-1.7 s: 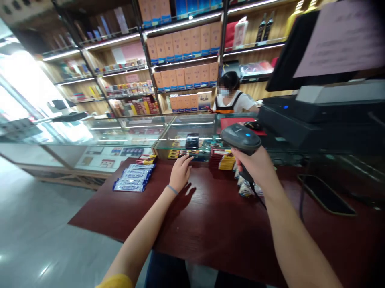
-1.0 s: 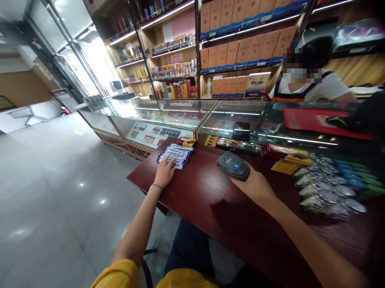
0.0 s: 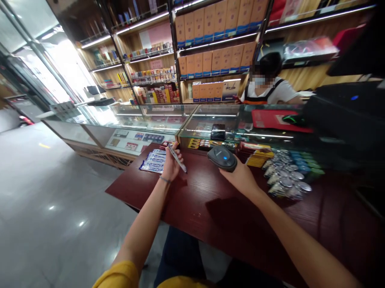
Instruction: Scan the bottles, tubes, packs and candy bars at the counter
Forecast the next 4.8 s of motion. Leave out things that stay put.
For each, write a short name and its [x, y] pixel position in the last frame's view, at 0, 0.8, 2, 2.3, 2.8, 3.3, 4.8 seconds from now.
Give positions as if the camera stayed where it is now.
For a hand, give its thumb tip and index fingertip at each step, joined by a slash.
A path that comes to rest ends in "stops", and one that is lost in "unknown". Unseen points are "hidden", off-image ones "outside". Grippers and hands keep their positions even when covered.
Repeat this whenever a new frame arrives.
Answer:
gray handheld barcode scanner: [222, 158] hidden [298, 144] [356, 141] [363, 141] [242, 157] [231, 164]
blue and white candy bar: [177, 158] [195, 162] [240, 172] [256, 169] [256, 167] [250, 168] [250, 168]
blue and white candy bar: [152, 169] [152, 169] [152, 169] [152, 169] [152, 169] [152, 169] [197, 154]
left hand: [169, 146]/[179, 144] [199, 162]/[200, 158] [229, 173]/[234, 173] [244, 170]/[247, 171] [240, 169]/[247, 165] [179, 170]/[182, 163] [195, 153]/[197, 152]

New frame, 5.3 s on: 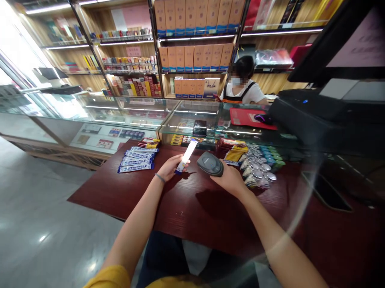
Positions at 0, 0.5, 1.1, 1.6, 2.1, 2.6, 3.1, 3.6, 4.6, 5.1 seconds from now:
gray handheld barcode scanner: [211, 164] [242, 148] [302, 143] [301, 142] [265, 145] [208, 163] [202, 169] [206, 167] [215, 161] [261, 148]
blue and white candy bar: [187, 155] [192, 154] [227, 165] stops
blue and white candy bar: [135, 169] [135, 169] [135, 169] [135, 169] [135, 169] [135, 169] [144, 169] [156, 159] [176, 160] [209, 156]
left hand: [185, 157]/[188, 155] [191, 159]/[191, 153] [218, 167]/[222, 164] [221, 165]/[223, 164] [198, 163]/[202, 157] [150, 170]/[153, 165] [141, 172]/[140, 168] [155, 161]/[158, 162] [176, 160]/[179, 156] [201, 161]/[202, 155]
right hand: [211, 174]/[213, 163] [235, 157]/[239, 151] [282, 149]/[287, 157] [282, 149]/[284, 155] [252, 153]/[257, 158] [205, 173]/[207, 163] [199, 180]/[202, 169] [202, 177]/[206, 165] [213, 172]/[216, 162] [250, 154]/[256, 152]

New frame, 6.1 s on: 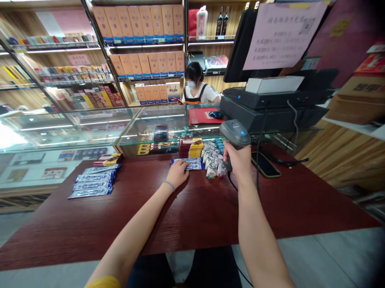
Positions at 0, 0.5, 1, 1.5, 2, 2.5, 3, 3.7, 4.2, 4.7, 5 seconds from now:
gray handheld barcode scanner: [235, 134] [225, 135] [188, 157] [160, 174] [162, 172] [170, 166] [171, 167] [213, 140] [229, 136] [192, 145] [163, 157]
blue and white candy bar: [90, 194] [90, 194] [90, 194] [96, 193] [115, 190] [142, 162] [143, 166] [188, 168] [192, 168] [183, 172] [183, 172]
left hand: [187, 170]/[190, 164] [177, 169]/[177, 161] [115, 186]/[117, 177] [86, 200]/[90, 192] [101, 196]/[107, 193] [138, 167]/[143, 165] [140, 171]/[144, 169] [179, 164]/[183, 161] [184, 163]/[187, 161] [149, 165]/[154, 160] [112, 180]/[120, 172]
right hand: [224, 142]/[228, 147] [212, 144]/[217, 154] unknown

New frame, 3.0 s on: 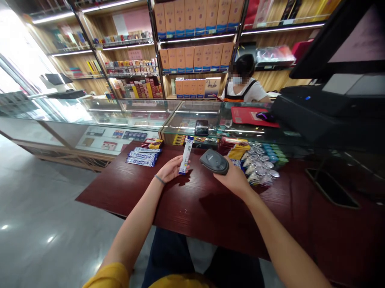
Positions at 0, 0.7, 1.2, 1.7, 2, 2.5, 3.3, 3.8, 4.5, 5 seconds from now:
gray handheld barcode scanner: [214, 162] [278, 144] [302, 142] [248, 144] [210, 150] [172, 160] [173, 160] [191, 157] [237, 152] [223, 164]
blue and white candy bar: [186, 155] [228, 167] [231, 168] [223, 170] stops
blue and white candy bar: hidden hidden hidden hidden hidden hidden [133, 161] [155, 158] [198, 153] [194, 154]
blue and white candy bar: hidden hidden hidden [135, 163] [135, 163] [135, 163] [145, 164] stops
left hand: [184, 159]/[186, 158] [218, 161]/[222, 159] [223, 161]/[225, 161] [189, 156]/[194, 152] [157, 161]/[163, 156] [143, 165]/[148, 155] [144, 164]/[146, 162] unknown
right hand: [214, 172]/[215, 161] [265, 152]/[271, 149] [282, 150]/[285, 158] [236, 152]/[240, 152] [205, 160]/[208, 153] [172, 171]/[174, 161] [172, 170]/[174, 160] [190, 168]/[191, 157] [231, 162]/[235, 148] [224, 175]/[225, 160]

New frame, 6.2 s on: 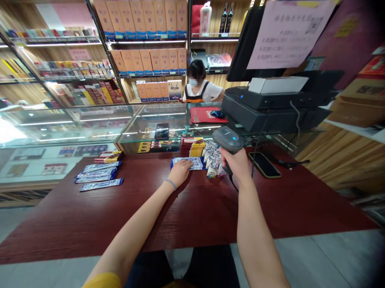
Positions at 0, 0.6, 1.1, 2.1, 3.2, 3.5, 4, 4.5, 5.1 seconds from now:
gray handheld barcode scanner: [227, 139] [193, 148] [157, 174] [167, 172] [202, 148] [217, 143] [226, 140] [207, 146] [159, 162]
blue and white candy bar: [191, 166] [181, 171] [181, 171] [181, 171] [181, 171] hidden hidden hidden hidden
blue and white candy bar: [102, 185] [102, 185] [104, 185] [128, 168] [162, 163] [187, 171] [192, 171] [187, 174] [187, 174]
left hand: [189, 169]/[196, 166] [143, 171]/[148, 164] [101, 189]/[108, 181] [129, 166]/[135, 165] [158, 172]/[160, 163] [180, 174]/[186, 170] [187, 174]/[194, 171] [175, 170]/[180, 165] [104, 179]/[111, 172]
right hand: [217, 147]/[224, 152] [185, 157]/[189, 157] [155, 186]/[157, 174] [165, 181]/[169, 167] [197, 156]/[202, 147] [209, 151]/[213, 151] [215, 148]/[220, 155] [198, 154]/[202, 160] [156, 174]/[158, 161]

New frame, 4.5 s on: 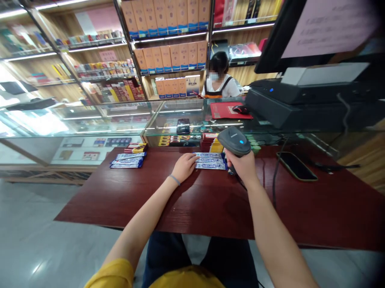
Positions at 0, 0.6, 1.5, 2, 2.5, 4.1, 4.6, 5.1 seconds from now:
gray handheld barcode scanner: [234, 141] [183, 154] [166, 161] [192, 156] [197, 162] [235, 140] [200, 147] [189, 157]
blue and white candy bar: [126, 166] [126, 166] [126, 161] [156, 153] [169, 158] [213, 167] [197, 171] hidden
left hand: [196, 164]/[201, 159] [133, 166]/[139, 162] [128, 165]/[132, 159] [158, 149]/[160, 149] [171, 157]/[174, 155] [210, 170]/[214, 165] [149, 162]/[152, 156] [132, 162]/[138, 156]
right hand: [224, 149]/[227, 154] [181, 165]/[182, 153] [166, 170]/[168, 159] [190, 165]/[193, 155] [199, 170]/[199, 158] [227, 147]/[230, 139] [195, 156]/[199, 148] [186, 166]/[189, 158]

